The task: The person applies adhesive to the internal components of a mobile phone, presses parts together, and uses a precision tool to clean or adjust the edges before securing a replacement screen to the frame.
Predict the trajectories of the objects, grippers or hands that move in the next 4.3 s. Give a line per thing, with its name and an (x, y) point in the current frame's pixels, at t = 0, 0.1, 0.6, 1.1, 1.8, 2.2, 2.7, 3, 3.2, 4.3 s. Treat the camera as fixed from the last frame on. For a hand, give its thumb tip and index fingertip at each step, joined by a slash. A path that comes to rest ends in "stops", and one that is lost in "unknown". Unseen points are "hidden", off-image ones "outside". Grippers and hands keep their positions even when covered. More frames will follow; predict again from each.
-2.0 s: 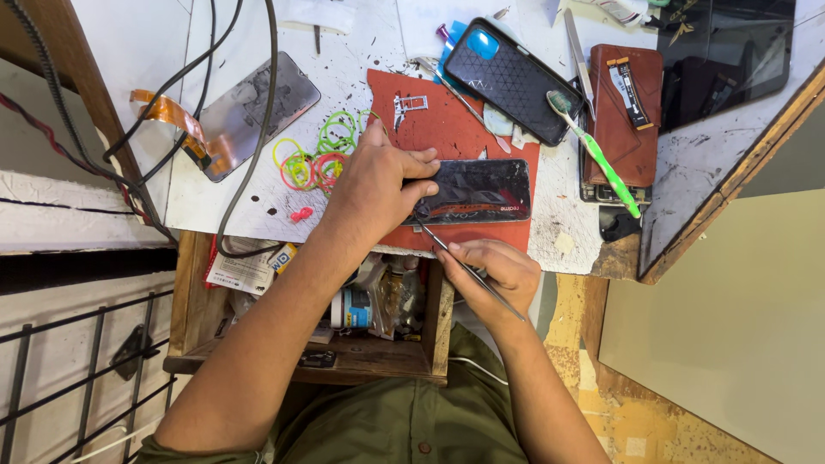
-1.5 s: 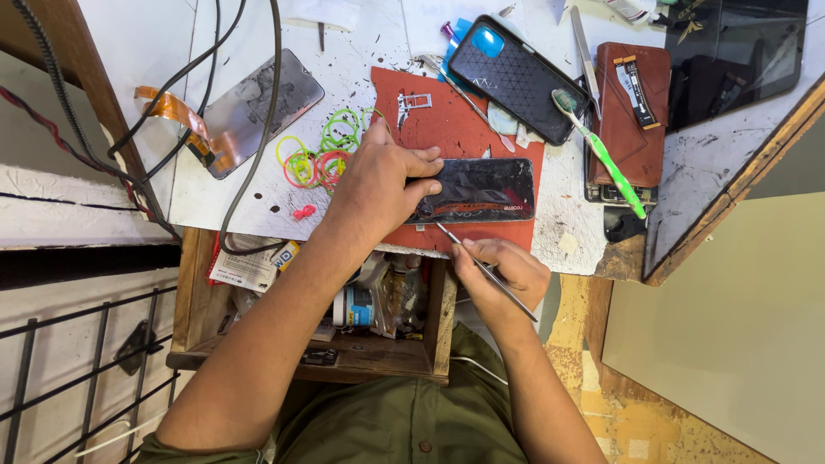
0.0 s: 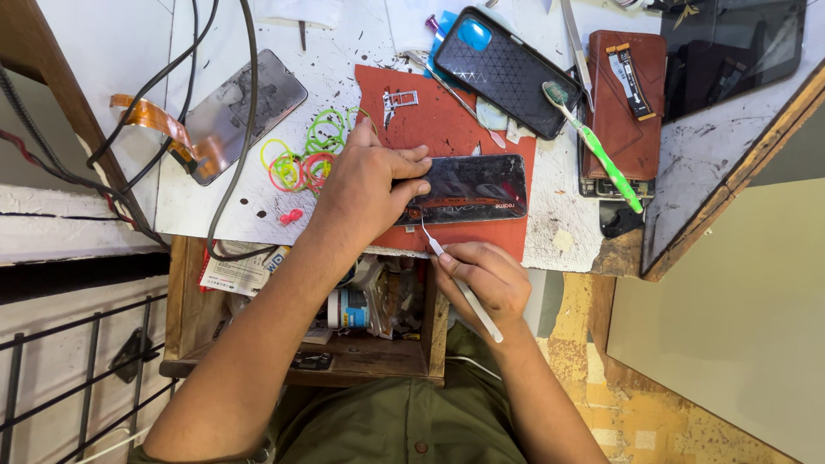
metal tweezers: (464, 289) (461, 284) (467, 285) (468, 286) (464, 282) (474, 279) (488, 251) (487, 251) (490, 253) (465, 264)
left hand: (424, 192)/(427, 161) (424, 192)/(427, 162) (423, 192)/(426, 161) (424, 192)/(427, 160) (425, 190)/(428, 160) (424, 190)/(426, 158) (423, 190)/(427, 159) (422, 190)/(426, 159) (421, 190)/(425, 159) (396, 197)/(432, 159)
right hand: (435, 262)/(444, 259) (434, 258)/(443, 255) (439, 259)/(450, 262) (438, 261)/(450, 263) (435, 263)/(448, 263) (447, 260)/(457, 258) (456, 227)/(457, 228) (455, 227)/(457, 228) (457, 229)/(458, 231) (438, 242)/(445, 241)

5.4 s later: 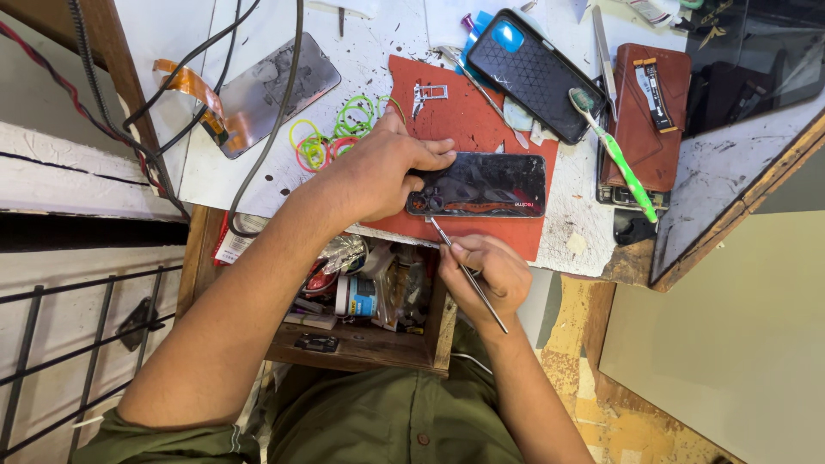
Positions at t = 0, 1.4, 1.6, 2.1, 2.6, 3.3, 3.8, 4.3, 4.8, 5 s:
metal tweezers: (470, 277) (469, 280) (561, 260) (685, 49) stops
green and white toothbrush: (615, 153) (615, 153) (615, 153) (622, 136) (573, 172) (479, 212) (492, 211) (490, 224) (576, 193) (509, 199)
left hand: (417, 188)/(454, 158) (413, 188)/(452, 160) (421, 184)/(459, 146) (411, 181)/(461, 149) (408, 180)/(459, 149) (414, 182)/(458, 149) (412, 189)/(458, 153) (403, 182)/(464, 152) (427, 211)/(456, 148) (426, 207)/(456, 144)
right hand: (443, 244)/(461, 255) (444, 244)/(462, 255) (545, 223)/(547, 219) (606, 146)/(621, 132) (566, 175)/(580, 166) (479, 213)/(476, 205) (484, 211)/(485, 205) (489, 224)/(485, 216) (564, 186)/(570, 179) (522, 191)/(526, 190)

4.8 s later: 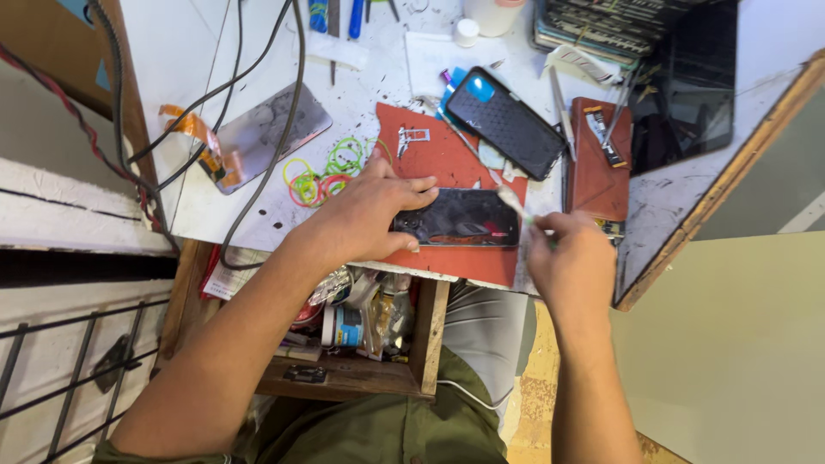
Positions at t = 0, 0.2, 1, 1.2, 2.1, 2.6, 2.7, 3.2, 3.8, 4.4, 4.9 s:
green and white toothbrush: (541, 233) (483, 240) (617, 247) (606, 260) (547, 260) (551, 262) (550, 262) (599, 267) (528, 289) (477, 293) (497, 295)
white plastic bottle: (494, 14) (494, 14) outside outside (533, 71) (524, 64) (522, 64) outside (490, 8) stops
left hand: (409, 252)/(434, 195) (409, 248)/(434, 192) outside outside (551, 120)/(593, 107) (551, 121)/(590, 103) (553, 118)/(593, 99) (566, 33)/outside (465, 111)/(456, 75) (419, 250)/(426, 208) (415, 247)/(431, 213)
right hand: (531, 227)/(535, 221) (494, 232)/(498, 231) (605, 259)/(637, 216) (610, 251)/(635, 205) (556, 240)/(561, 191) (562, 243)/(566, 193) (561, 243)/(564, 193) (609, 251)/(615, 201) (510, 280)/(515, 238) (455, 279)/(439, 236) (472, 278)/(449, 242)

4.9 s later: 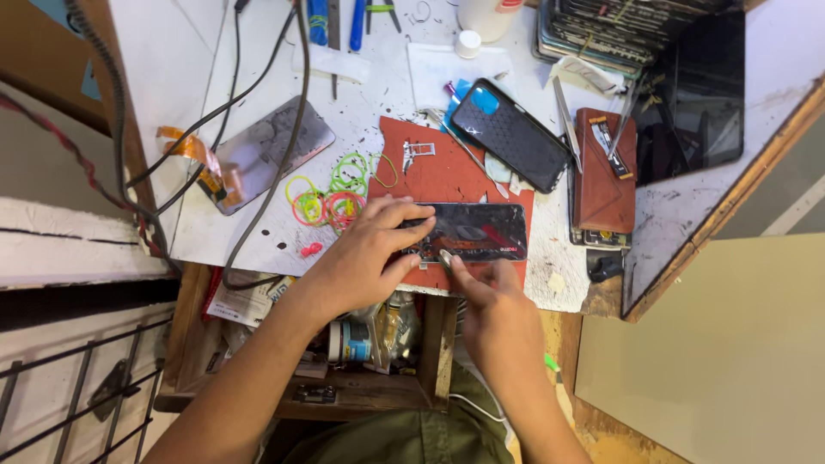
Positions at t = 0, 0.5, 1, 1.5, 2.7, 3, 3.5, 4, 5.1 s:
green and white toothbrush: (499, 309) (499, 263) (488, 266) (479, 268) (472, 259) (473, 263) (469, 248) (478, 256) (476, 260)
left hand: (415, 260)/(431, 224) (410, 261)/(433, 224) (408, 265)/(435, 223) (404, 271)/(434, 219) (413, 265)/(419, 166) (407, 265)/(417, 164) stops
right hand: (473, 291)/(449, 254) (459, 253)/(443, 241) (447, 266)/(426, 251) (433, 263)/(419, 251) (432, 262)/(413, 249) (431, 258)/(419, 249) (427, 245)/(414, 232) (435, 248)/(419, 234) (430, 253)/(418, 242)

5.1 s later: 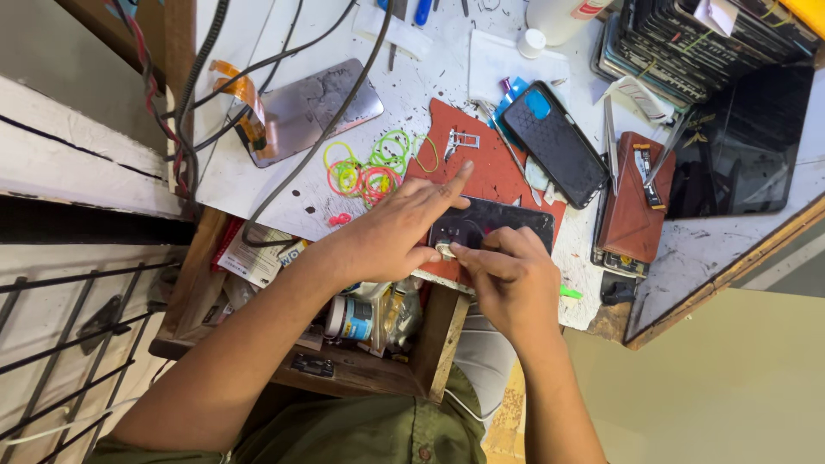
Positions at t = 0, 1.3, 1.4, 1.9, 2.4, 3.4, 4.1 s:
green and white toothbrush: (508, 272) (492, 281) (482, 289) (487, 295) (499, 258) (500, 288) (533, 298)
right hand: (461, 255)/(452, 243) (450, 259)/(443, 247) (442, 262)/(433, 246) (446, 260)/(439, 246) (460, 245)/(449, 228) (460, 259)/(454, 245) (487, 268)/(493, 253)

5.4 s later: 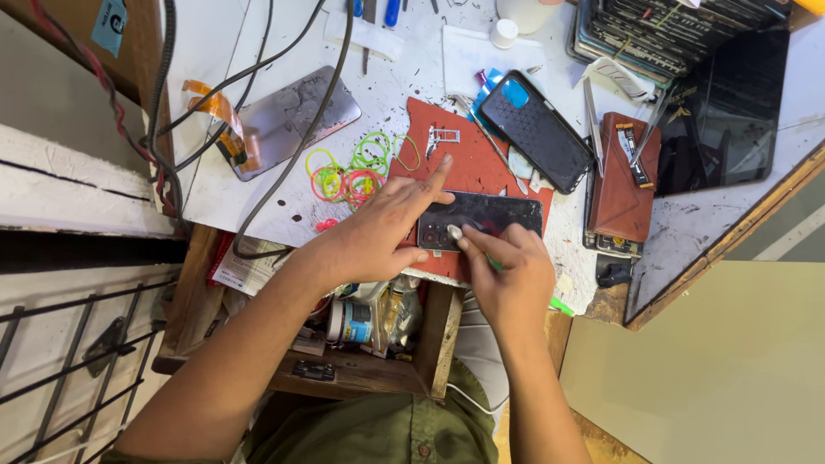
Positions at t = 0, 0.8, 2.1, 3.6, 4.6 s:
green and white toothbrush: (509, 271) (528, 241) (643, 176) (626, 167) (626, 167)
left hand: (421, 259)/(442, 154) (427, 258)/(431, 139) (417, 266)/(440, 184) (424, 221)/(432, 183) (442, 246)/(436, 187)
right hand: (454, 242)/(457, 226) (482, 199)/(493, 197) (603, 208)/(610, 184) (477, 242)/(506, 185) (477, 243)/(507, 185)

